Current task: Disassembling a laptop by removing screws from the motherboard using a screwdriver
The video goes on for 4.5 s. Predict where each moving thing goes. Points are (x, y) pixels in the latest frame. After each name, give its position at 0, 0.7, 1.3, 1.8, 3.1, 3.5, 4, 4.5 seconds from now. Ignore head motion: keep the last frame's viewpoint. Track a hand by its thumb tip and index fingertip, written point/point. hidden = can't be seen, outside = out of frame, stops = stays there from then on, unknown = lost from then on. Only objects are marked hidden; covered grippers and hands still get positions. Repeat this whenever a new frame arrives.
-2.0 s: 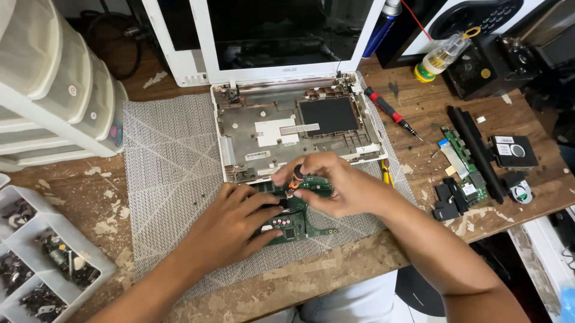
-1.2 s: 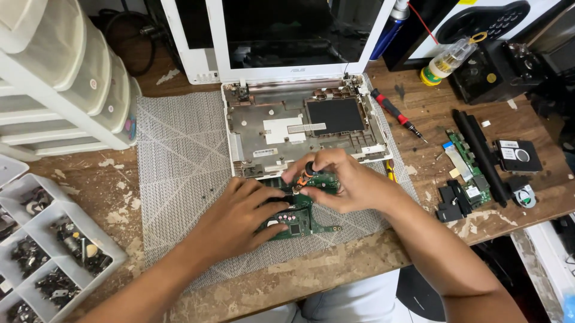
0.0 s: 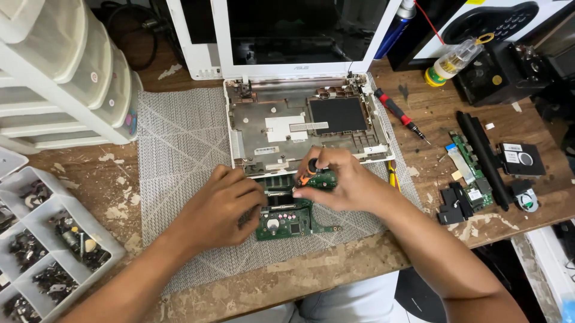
left hand: (257, 211)/(261, 208) (261, 213)/(263, 208) (261, 214)/(264, 203) (262, 214)/(266, 202) (268, 212)/(282, 199) stops

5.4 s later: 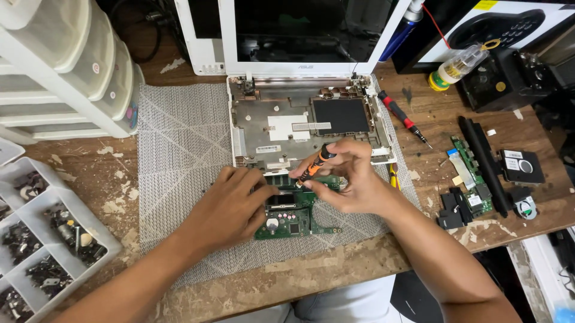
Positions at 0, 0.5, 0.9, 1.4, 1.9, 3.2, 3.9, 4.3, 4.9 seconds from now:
orange and black precision screwdriver: (314, 167) (308, 170) (306, 171) (304, 179) (312, 170) (280, 193) (277, 194) (300, 172) (283, 187)
left hand: (261, 205)/(272, 196) (261, 205)/(270, 198) (256, 201)/(261, 196) (255, 198)/(257, 200) (255, 200)/(258, 200) (258, 211)/(257, 197) stops
right hand: (314, 186)/(332, 155) (306, 188)/(314, 158) (304, 189)/(312, 157) (303, 191)/(313, 169) (304, 189)/(332, 160) (279, 204)/(280, 180) (274, 207)/(268, 178) (292, 191)/(318, 147) (282, 202)/(293, 168)

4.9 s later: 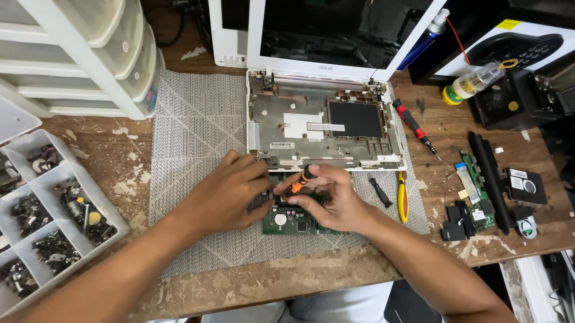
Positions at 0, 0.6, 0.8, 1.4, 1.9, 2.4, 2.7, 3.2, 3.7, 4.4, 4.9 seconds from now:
orange and black precision screwdriver: (297, 184) (291, 187) (289, 188) (289, 189) (289, 181) (285, 194) (300, 174) (320, 159) (320, 162) stops
left hand: (268, 204)/(268, 190) (269, 205)/(267, 191) (268, 206)/(267, 191) (268, 208)/(268, 190) (271, 206)/(266, 192) (268, 205)/(258, 198) (270, 201)/(270, 193) (279, 210)/(289, 194) (277, 208)/(283, 198) (268, 202)/(277, 191) (266, 204)/(275, 192)
right hand: (294, 199)/(310, 166) (291, 200)/(293, 173) (289, 203)/(294, 180) (284, 203)/(290, 178) (290, 197)/(295, 157) (285, 206)/(290, 178) (295, 193)/(319, 147) (310, 180)/(336, 132) (311, 180)/(331, 135) (312, 183)/(335, 141) (316, 182)/(343, 139)

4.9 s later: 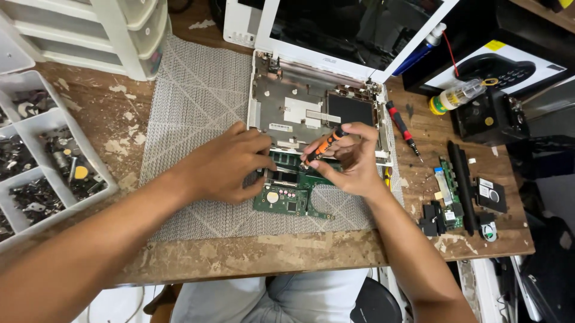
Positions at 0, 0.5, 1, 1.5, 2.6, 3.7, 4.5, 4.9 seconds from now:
orange and black precision screwdriver: (321, 148) (318, 156) (319, 156) (335, 149) (327, 153) (325, 154) (264, 135) (274, 128)
left hand: (262, 181)/(271, 171) (264, 182)/(270, 170) (267, 183)/(272, 170) (265, 178)/(271, 169) (251, 170)/(261, 177) (225, 141)/(230, 137) (193, 134)/(205, 144) (216, 124)/(221, 126)
right hand: (312, 166)/(344, 125) (313, 170)/(339, 137) (308, 172)/(335, 142) (323, 165)/(365, 133) (312, 169)/(352, 131) (314, 167)/(356, 131) (254, 140)/(273, 115) (268, 134)/(290, 109)

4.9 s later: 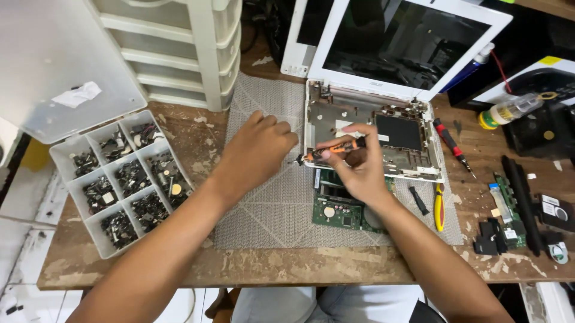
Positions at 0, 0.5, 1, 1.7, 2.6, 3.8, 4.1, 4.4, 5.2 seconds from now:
orange and black precision screwdriver: (332, 150) (369, 145) (371, 147) (372, 155) (358, 161) (349, 172) (346, 172) (344, 177) (343, 171)
left hand: (280, 147)/(284, 149) (320, 172)/(328, 167) (325, 174)/(326, 172) (321, 173)/(323, 171) (320, 198)/(322, 188) stops
right hand: (326, 155)/(347, 133) (368, 142)/(388, 119) (367, 145)/(388, 122) (363, 158)/(391, 137) (349, 172)/(374, 146) (344, 182)/(356, 162) (343, 183)/(352, 163) (340, 187)/(342, 167) (335, 187)/(353, 162)

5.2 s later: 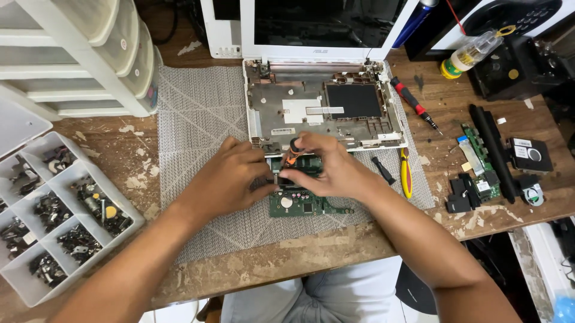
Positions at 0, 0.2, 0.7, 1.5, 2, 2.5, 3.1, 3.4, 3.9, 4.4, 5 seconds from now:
left hand: (273, 191)/(271, 180) (273, 175)/(258, 176) (269, 193)/(255, 195) (210, 159)/(216, 164) (220, 231)/(250, 232) (265, 155)/(270, 153) (277, 177)/(277, 174) (274, 180)/(274, 177) (274, 191)/(278, 179) stops
right hand: (288, 174)/(298, 144) (293, 169)/(298, 138) (298, 162)/(301, 131) (296, 161)/(299, 130) (298, 159)/(301, 128) (296, 164)/(304, 134) (296, 161)/(303, 133) (292, 170)/(299, 146) (286, 169)/(295, 142) (292, 170)/(297, 146) (292, 167)/(298, 141)

